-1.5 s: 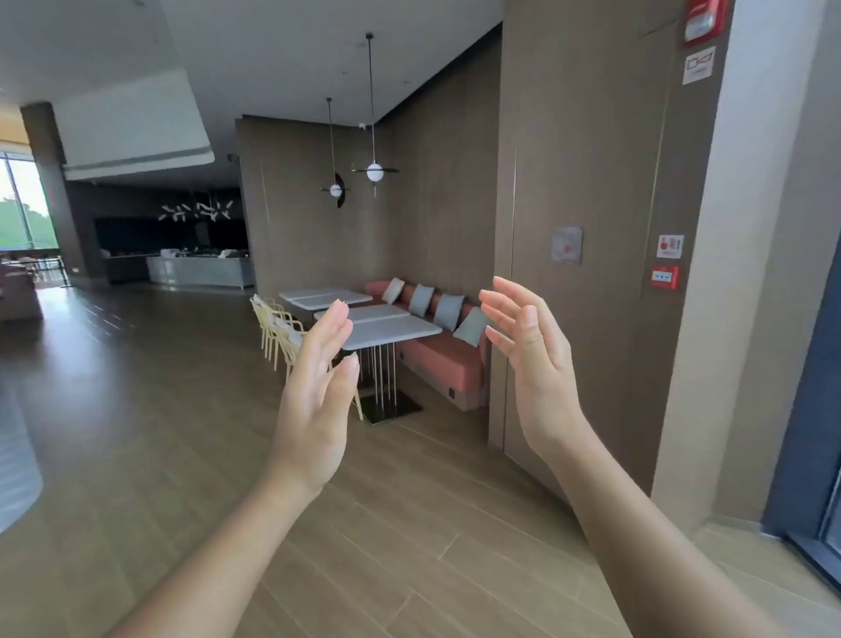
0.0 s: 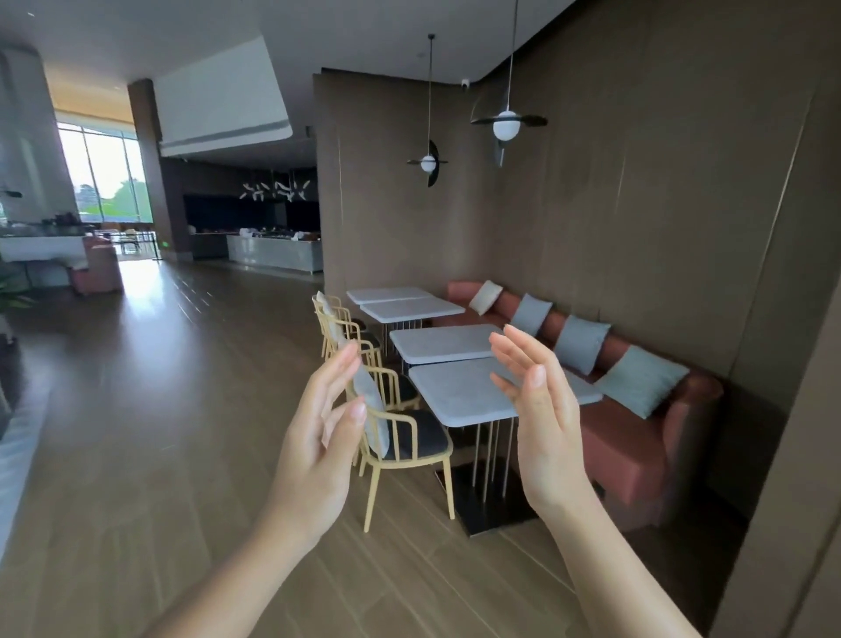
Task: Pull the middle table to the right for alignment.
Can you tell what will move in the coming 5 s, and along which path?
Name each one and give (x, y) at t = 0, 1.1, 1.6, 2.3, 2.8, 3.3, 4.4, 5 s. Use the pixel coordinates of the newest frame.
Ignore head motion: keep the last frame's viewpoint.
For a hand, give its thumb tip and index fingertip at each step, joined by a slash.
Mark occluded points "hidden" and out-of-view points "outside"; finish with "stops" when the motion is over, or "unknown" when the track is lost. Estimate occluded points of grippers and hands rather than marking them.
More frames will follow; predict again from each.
left hand: (360, 392)/(355, 340) (308, 263)/(308, 253) (316, 261)/(317, 255) (331, 257)/(334, 252) (348, 266)/(353, 263) (374, 292)/(381, 288) (384, 326)/(384, 328) (381, 324)/(382, 327)
right hand: (534, 357)/(505, 320) (347, 252)/(350, 250) (349, 254)/(350, 253) (359, 258)/(362, 258) (364, 259)/(370, 263) (388, 279)/(396, 286) (400, 316)/(409, 318) (398, 316)/(405, 317)

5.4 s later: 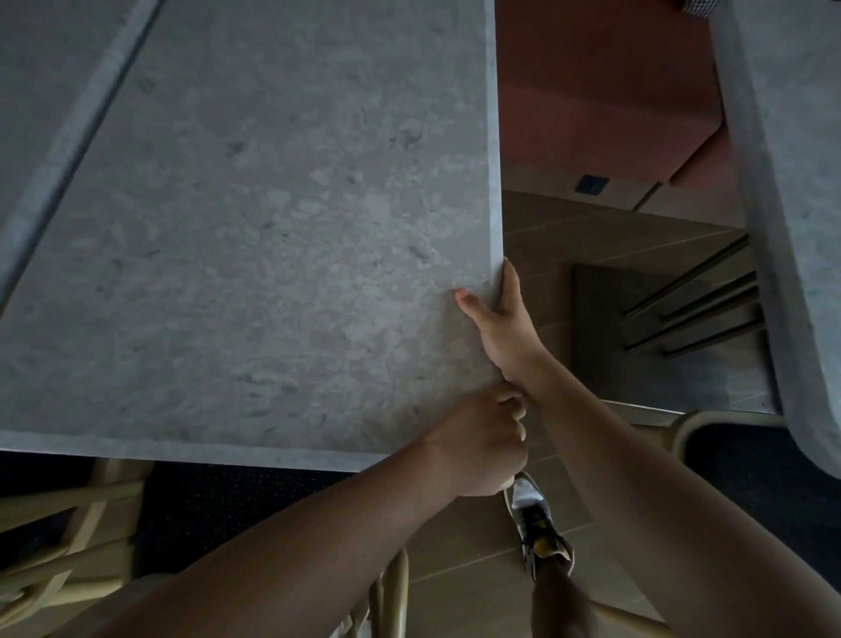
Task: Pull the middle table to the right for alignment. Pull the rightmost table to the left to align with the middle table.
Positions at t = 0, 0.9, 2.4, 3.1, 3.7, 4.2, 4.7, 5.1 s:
gray marble-top table: (296, 178) (288, 196) hidden hidden hidden hidden outside outside
right hand: (458, 293)/(482, 259) (439, 303)/(496, 271) unknown

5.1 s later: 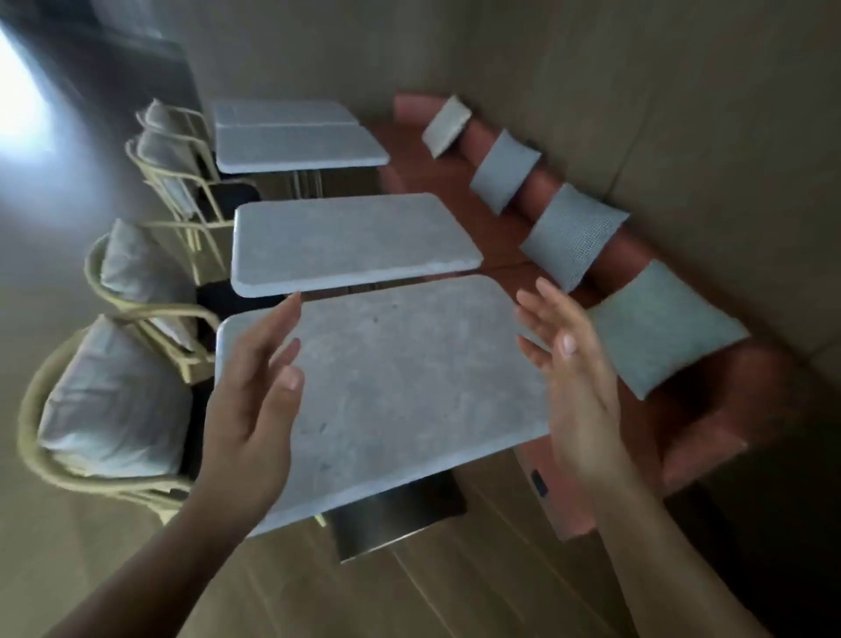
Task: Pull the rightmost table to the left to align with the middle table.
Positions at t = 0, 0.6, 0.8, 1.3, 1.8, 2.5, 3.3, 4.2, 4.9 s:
gray marble-top table: (394, 381) (394, 381) (394, 381) (395, 373) (390, 373) (388, 362) (384, 356) (384, 356) (436, 363)
left hand: (292, 351)/(301, 304) (394, 415)/(357, 371) (402, 438)/(368, 402) (395, 487)/(371, 432) (391, 486)/(372, 436) (379, 464)/(362, 419) (372, 454)/(355, 412) (371, 443)/(350, 399) (13, 328)/(6, 285)
right hand: (560, 328)/(540, 279) (512, 381)/(496, 345) (477, 408)/(468, 376) (438, 471)/(432, 420) (434, 470)/(429, 419) (423, 450)/(419, 402) (415, 442)/(413, 395) (419, 430)/(416, 394) (121, 286)/(142, 247)

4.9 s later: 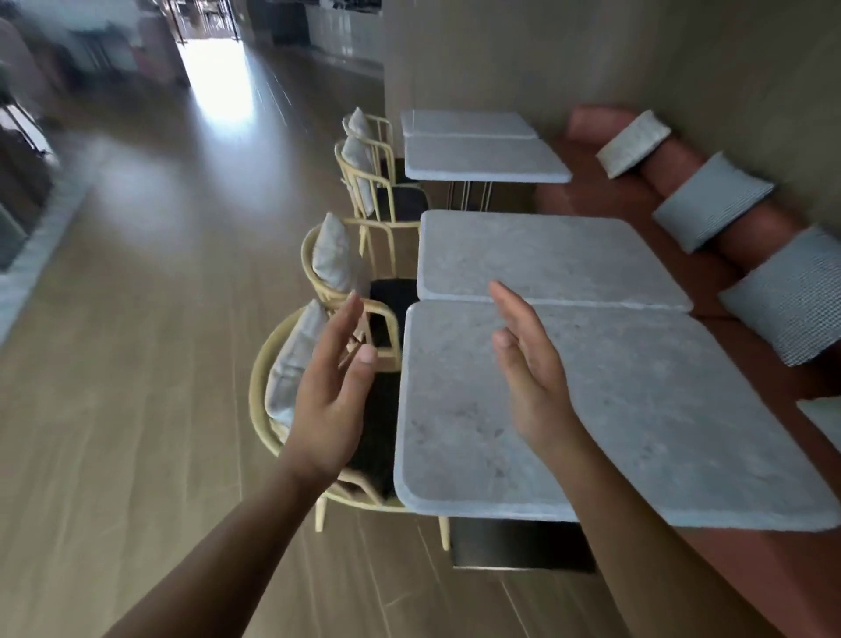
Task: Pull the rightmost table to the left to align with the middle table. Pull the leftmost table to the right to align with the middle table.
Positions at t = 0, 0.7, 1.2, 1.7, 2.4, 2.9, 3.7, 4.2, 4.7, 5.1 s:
left hand: (373, 346)/(359, 297) (60, 100)/(88, 83) (68, 30)/(92, 23) (127, 9)/(142, 0) (258, 14)/(269, 10) (311, 19)/(320, 15) (391, 85)/(399, 89) (409, 138)/(409, 145) (414, 146)/(417, 150) (399, 157)/(418, 145)
right hand: (496, 327)/(492, 279) (226, 113)/(241, 88) (143, 28)/(167, 17) (170, 10)/(190, 5) (286, 13)/(300, 12) (322, 20)/(336, 21) (400, 90)/(407, 99) (410, 148)/(407, 158) (402, 157)/(419, 159) (403, 168)/(424, 156)

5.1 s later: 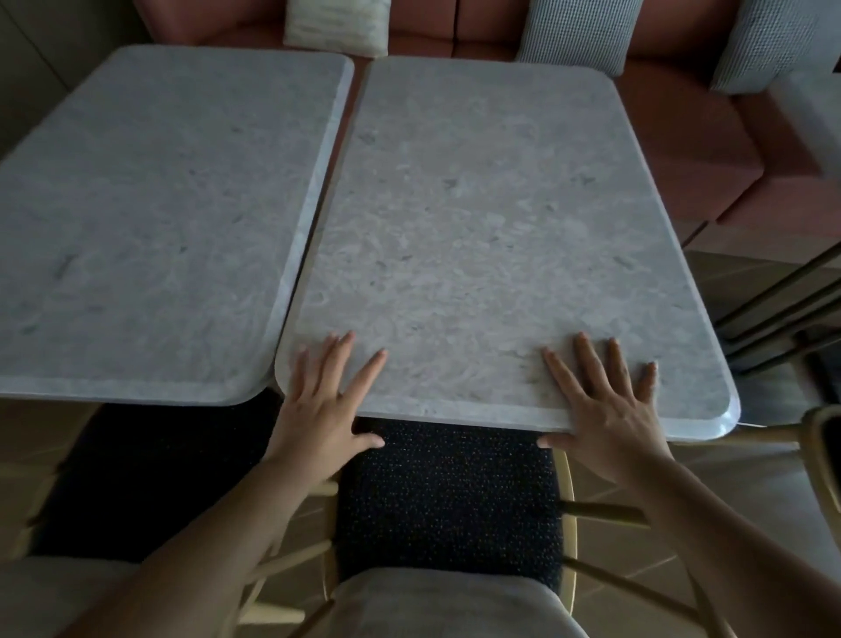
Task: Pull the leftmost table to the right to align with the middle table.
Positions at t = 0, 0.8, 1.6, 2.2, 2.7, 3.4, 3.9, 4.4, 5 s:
gray marble-top table: (497, 213) (500, 225) (497, 217) (495, 218) (496, 212) (487, 212) (483, 221) (477, 224) (473, 216)
left hand: (379, 453)/(375, 350) (346, 412)/(387, 343) (360, 391)/(390, 329) (374, 380)/(388, 323) (366, 390)/(329, 371) (330, 341)/(326, 344) (337, 351)/(337, 349) (335, 360)/(334, 357) (326, 371)/(331, 382)
right hand: (530, 445)/(553, 343) (549, 436)/(545, 346) (553, 411)/(545, 323) (548, 410)/(542, 324) (525, 406)/(555, 369) (530, 364)/(525, 372) (533, 362)/(532, 375) (534, 368)/(531, 376) (523, 386)/(512, 397)

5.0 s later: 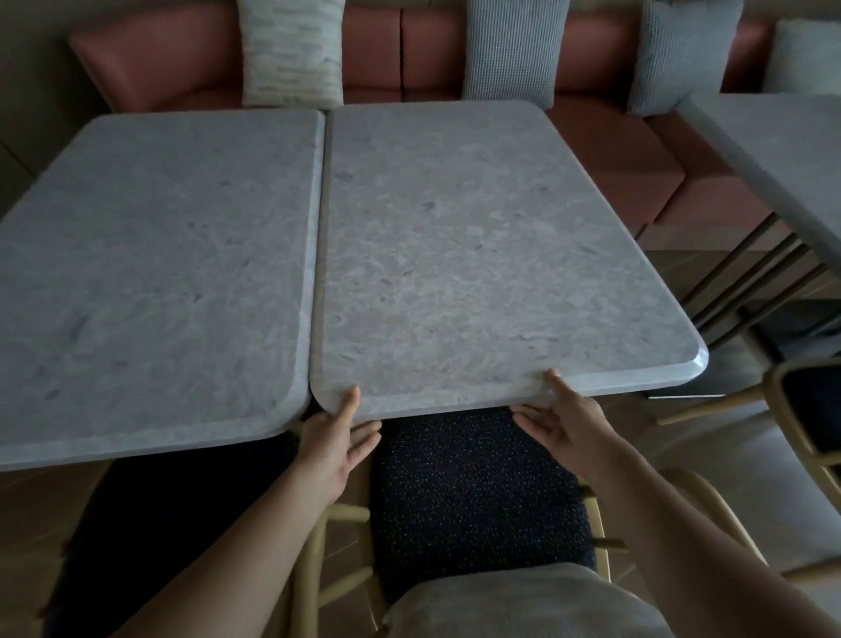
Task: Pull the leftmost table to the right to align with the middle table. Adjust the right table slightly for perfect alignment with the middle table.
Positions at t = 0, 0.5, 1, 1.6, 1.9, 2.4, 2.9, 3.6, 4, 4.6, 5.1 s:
gray marble-top table: (470, 233) (456, 135) stops
left hand: (360, 389)/(363, 400) (420, 381)/(411, 351) unknown
right hand: (539, 375)/(529, 388) (679, 344)/(634, 338) unknown

